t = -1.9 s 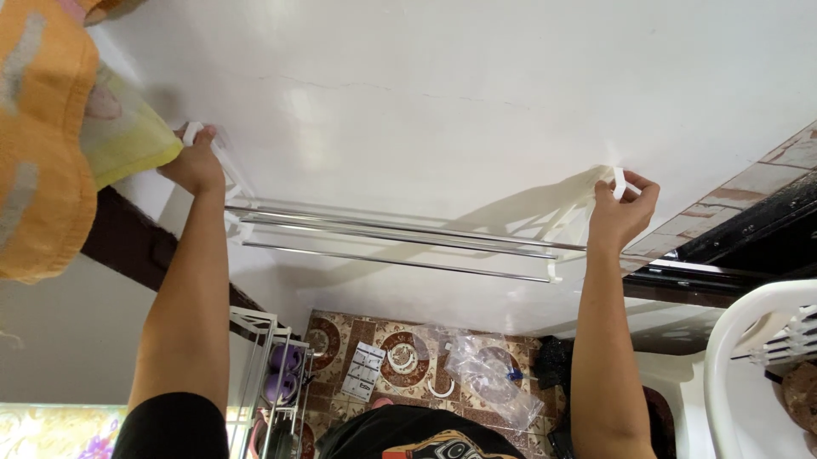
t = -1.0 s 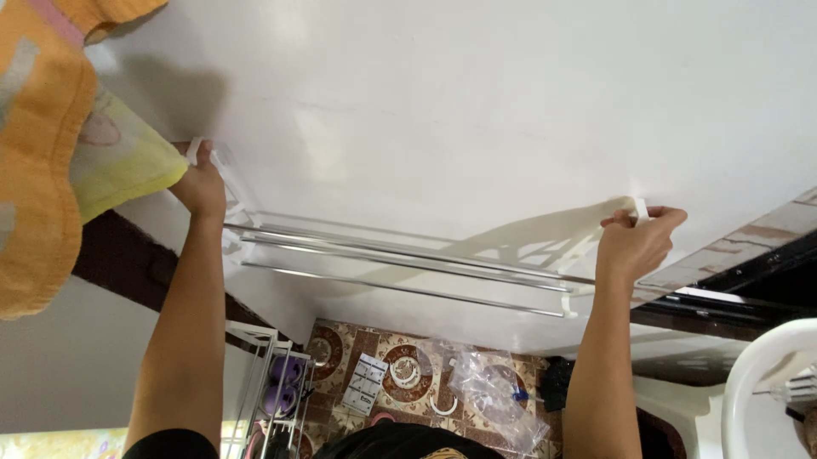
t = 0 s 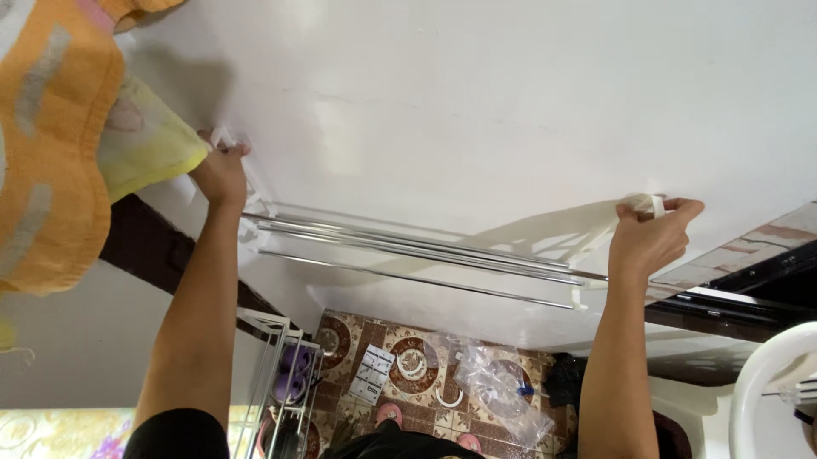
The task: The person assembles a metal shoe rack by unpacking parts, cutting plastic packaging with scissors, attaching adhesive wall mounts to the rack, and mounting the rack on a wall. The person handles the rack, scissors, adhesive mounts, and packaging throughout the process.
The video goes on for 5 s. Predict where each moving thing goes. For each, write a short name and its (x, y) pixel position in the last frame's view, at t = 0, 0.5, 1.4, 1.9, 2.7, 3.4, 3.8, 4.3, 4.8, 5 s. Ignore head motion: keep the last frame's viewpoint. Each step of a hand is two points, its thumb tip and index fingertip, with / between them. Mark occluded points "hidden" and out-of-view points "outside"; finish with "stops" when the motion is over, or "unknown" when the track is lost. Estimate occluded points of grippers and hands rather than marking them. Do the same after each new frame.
white-sided metal shoe rack: (421, 251) (436, 247) (484, 216) stops
left hand: (245, 143)/(222, 133) (275, 143)/(228, 116) (671, 195)/(649, 124) (644, 203)/(634, 125) (633, 215)/(655, 148) (389, 260)/(392, 254) (398, 258)/(404, 258) (553, 273)/(533, 290) (744, 202)/(701, 203) (754, 177)/(696, 187)
right hand: (623, 207)/(662, 205) (631, 217)/(672, 210) (698, 197)/(684, 221) (684, 206)/(686, 215) (675, 232)/(679, 222) (589, 299)/(587, 286) (592, 308)/(595, 293) (665, 317)/(671, 305) (796, 217)/(782, 224) (787, 188)/(776, 202)

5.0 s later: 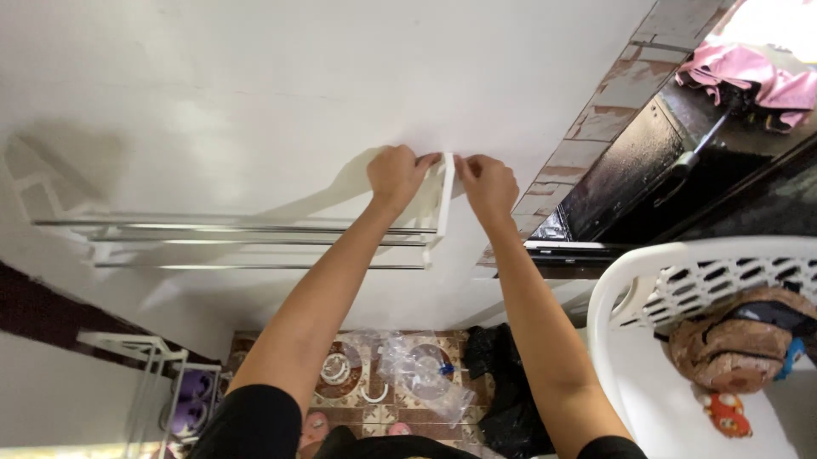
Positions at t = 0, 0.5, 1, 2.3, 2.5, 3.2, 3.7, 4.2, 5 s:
left hand: (438, 154)/(411, 171) (429, 158)/(399, 180) (419, 167)/(401, 177) (418, 158)/(398, 174) (423, 153)/(395, 176) (423, 157)/(396, 179) (413, 170)/(395, 179) (414, 169)/(397, 173) (178, 402)/(175, 398)
right hand: (457, 157)/(464, 169) (445, 156)/(452, 172) (451, 163)/(454, 167) (448, 157)/(454, 166) (441, 155)/(453, 172) (446, 158)/(455, 173) (443, 174)/(458, 179) (432, 171)/(445, 173) (295, 308)/(292, 309)

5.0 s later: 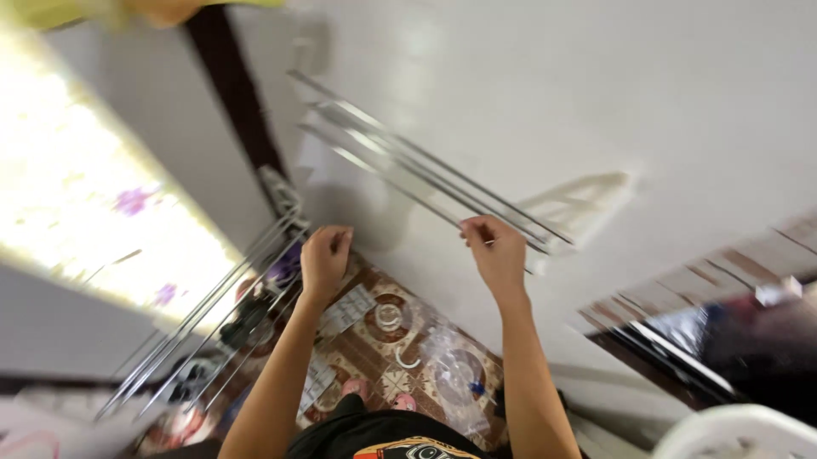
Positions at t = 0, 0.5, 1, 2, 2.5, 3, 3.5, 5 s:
white printed instruction sheet: (317, 382) (317, 382) (317, 382) (317, 382) (317, 382) (317, 382) (290, 405) (290, 385)
left hand: (350, 232)/(349, 228) (161, 314)/(154, 309) (109, 375)/(92, 371) (214, 435)/(206, 427) (197, 394)/(173, 383) (228, 391)/(209, 386) (261, 423)/(251, 417) (266, 403)/(264, 401)
right hand: (469, 224)/(466, 224) (280, 250)/(280, 246) (236, 287)/(234, 282) (297, 372)/(296, 367) (264, 361)/(264, 359) (289, 392)/(289, 390) (293, 414)/(289, 404) (335, 369)/(328, 353)

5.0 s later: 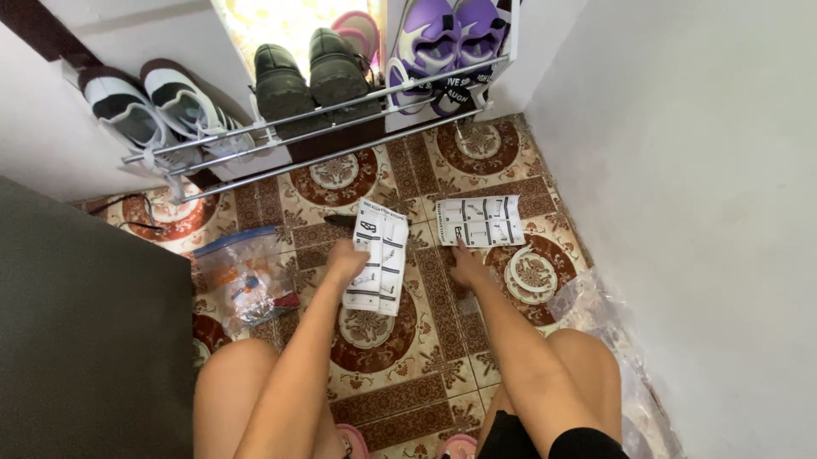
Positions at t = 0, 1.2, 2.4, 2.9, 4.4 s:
white printed instruction sheet: (378, 256) (478, 258) outside outside hidden
white printed instruction sheet: (480, 222) (415, 222) (493, 445) outside hidden
clear plastic packaging bag: (625, 357) (625, 357) (582, 441) outside outside
left hand: (367, 254)/(363, 250) (426, 245)/(426, 235) (571, 368)/(562, 346) (630, 410)/(607, 382) (641, 329)/(646, 332)
right hand: (453, 272)/(452, 249) (461, 266)/(468, 263) outside outside outside/(732, 451)

